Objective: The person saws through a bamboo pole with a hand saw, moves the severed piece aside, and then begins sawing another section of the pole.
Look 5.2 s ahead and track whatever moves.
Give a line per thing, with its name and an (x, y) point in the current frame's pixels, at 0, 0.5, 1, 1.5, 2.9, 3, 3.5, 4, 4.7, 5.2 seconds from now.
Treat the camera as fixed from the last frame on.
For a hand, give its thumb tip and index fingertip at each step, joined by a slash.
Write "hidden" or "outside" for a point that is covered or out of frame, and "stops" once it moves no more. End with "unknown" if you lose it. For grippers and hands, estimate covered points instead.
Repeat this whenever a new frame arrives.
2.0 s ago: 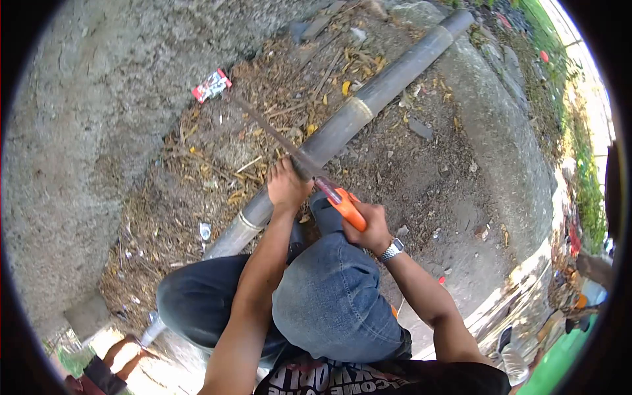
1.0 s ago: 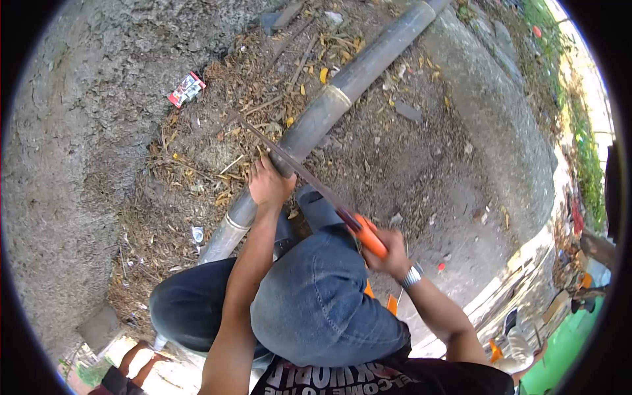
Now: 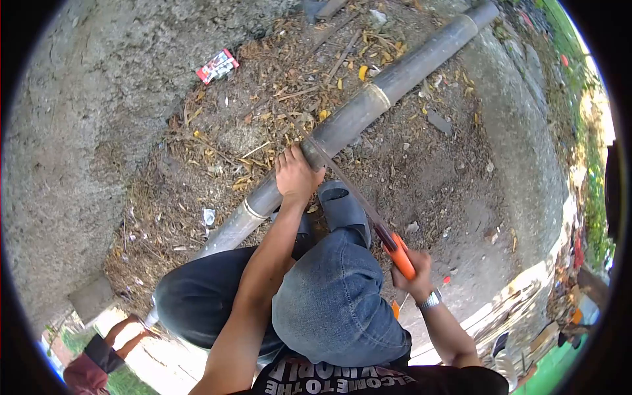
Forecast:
hand saw with orange handle: (363, 204) (322, 157) (327, 162) (359, 195) (362, 195) (319, 150) (349, 184) (373, 219) (338, 167) (377, 218)
right hand: (388, 253)/(385, 243) (366, 229)/(370, 222) (368, 230)/(371, 220) (392, 257)/(389, 246) (385, 248)/(389, 242) (365, 222)/(375, 221) (382, 242)/(382, 238) (396, 263)/(397, 260) (379, 239)/(377, 229) (402, 267)/(397, 256)

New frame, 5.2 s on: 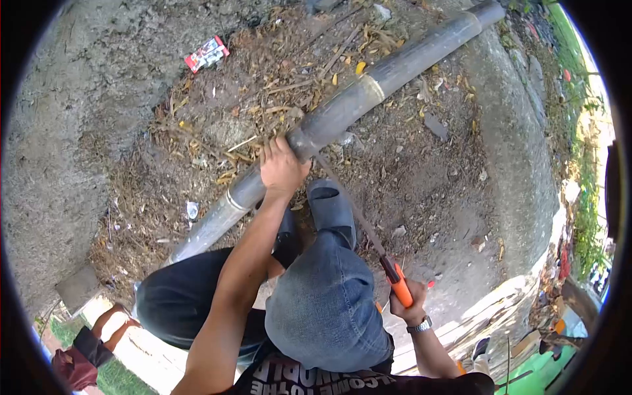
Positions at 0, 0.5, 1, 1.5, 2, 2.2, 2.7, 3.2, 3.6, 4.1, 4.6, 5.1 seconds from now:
hand saw with orange handle: (364, 224) (349, 198) (314, 150) (364, 196) (497, 177) (474, 187) (423, 173) (527, 261) hidden (310, 179) (325, 178) (323, 180)
long gray bamboo pole: (280, 160) (280, 159) (276, 157) (279, 159) (281, 161) (276, 161) (273, 159) (261, 184) (262, 188) (277, 173) (273, 170) (272, 170)
left hand: (304, 156)/(279, 135) (310, 151)/(282, 132) (309, 147)/(283, 130) (306, 158)/(280, 135) (319, 150)/(283, 130) (314, 145)/(284, 133) (307, 139)/(283, 131) (283, 190)/(258, 165) (281, 189)/(257, 167) (304, 175)/(281, 148) stops
right hand: (387, 276)/(383, 265) (375, 258)/(378, 255) (360, 221)/(369, 223) (404, 246)/(408, 247) (474, 285)/(471, 288) (465, 279)/(462, 281) (437, 273)/(435, 273) (475, 353)/(476, 346) outside (357, 258)/(355, 254) (358, 240)/(366, 243) (358, 242)/(362, 239)

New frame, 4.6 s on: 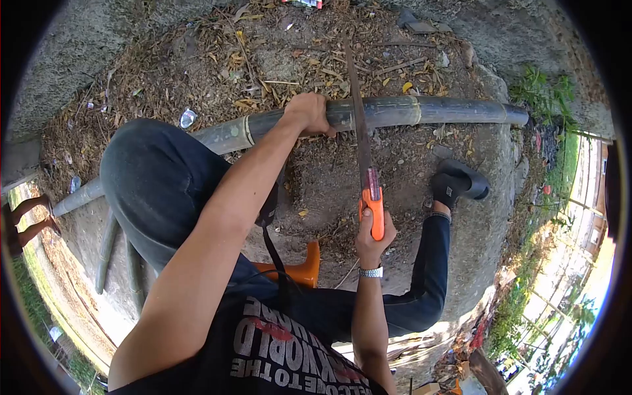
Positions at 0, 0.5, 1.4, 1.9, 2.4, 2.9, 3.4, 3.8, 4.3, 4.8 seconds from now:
hand saw with orange handle: (362, 143) (359, 144) (359, 143) (357, 143) (354, 119) (361, 188) (359, 200) (367, 181) (367, 154) (360, 126)
right hand: (367, 207)/(369, 214) (365, 209)/(365, 210) (361, 206)/(361, 201) (358, 207)/(358, 211) (353, 179)/(354, 186) (359, 246)/(360, 248) (357, 260)/(360, 261) (364, 240)/(366, 240) (364, 220)/(368, 223) (359, 199)/(363, 201)

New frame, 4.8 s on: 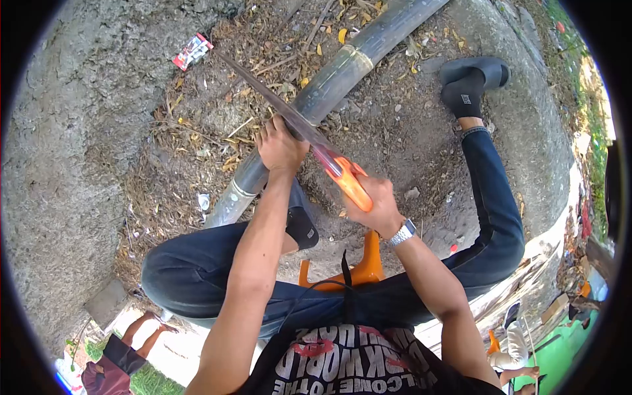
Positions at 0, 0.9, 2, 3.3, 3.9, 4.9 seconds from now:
hand saw with orange handle: (303, 128) (291, 116) (279, 104) (302, 110) (330, 146) (301, 127)
right hand: (351, 195)/(356, 194) (336, 184)/(342, 183) (324, 160)/(332, 162) (350, 165)/(353, 159) (399, 224)/(386, 217) (342, 208)/(346, 208)

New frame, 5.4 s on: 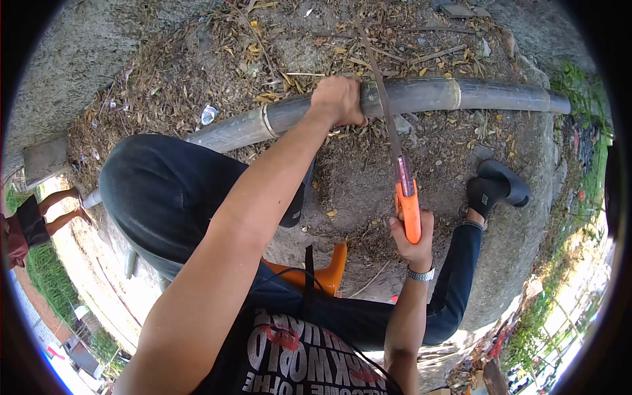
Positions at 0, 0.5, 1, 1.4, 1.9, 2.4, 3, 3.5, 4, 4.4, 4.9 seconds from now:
hand saw with orange handle: (391, 128) (393, 151) (395, 139) (393, 117) (399, 160) (397, 176) (401, 162) (392, 180) (398, 127) (394, 107) (391, 161)
right hand: (394, 213)/(402, 224) (388, 233)/(398, 237) (386, 237)/(395, 241) (387, 218)/(393, 216) (389, 255)/(392, 245) (384, 267)/(387, 262) (383, 255)/(389, 249) (379, 267)/(385, 262) (387, 227)/(391, 217) (382, 202)/(391, 206) (377, 221)/(384, 226)

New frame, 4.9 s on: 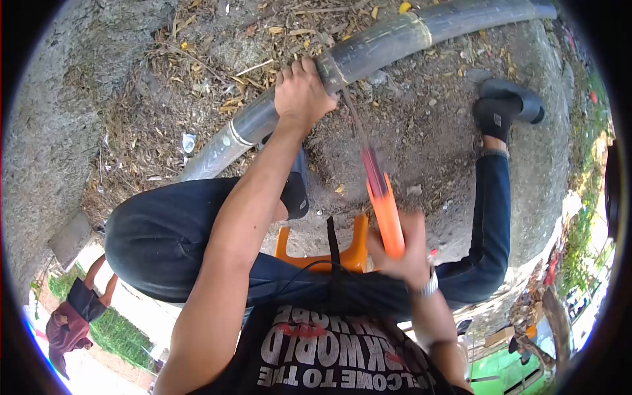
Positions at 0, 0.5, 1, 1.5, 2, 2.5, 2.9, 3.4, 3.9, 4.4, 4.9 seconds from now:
hand saw with orange handle: (360, 130) (379, 155) (332, 75) (366, 144) (363, 134) (342, 81) (339, 83) (379, 169) (357, 110) (325, 59) (513, 160)
left hand: (328, 77)/(304, 58) (328, 89)/(303, 61) (333, 86)/(303, 62) (332, 86)/(301, 56) (335, 83)/(302, 55) (332, 84)/(302, 57) (330, 83)/(303, 57) (327, 85)/(305, 62) (331, 86)/(306, 63) (333, 85)/(306, 60) (353, 84)/(317, 45)
right hand: (364, 202)/(374, 206) (383, 242)/(383, 229) (367, 192)/(371, 192) (379, 246)/(384, 245) (377, 233)/(388, 236) (368, 194)/(381, 199) (365, 209)/(373, 208) (389, 257)/(383, 233) (376, 217)/(383, 217) (362, 186)/(384, 178) (463, 266)/(472, 271)

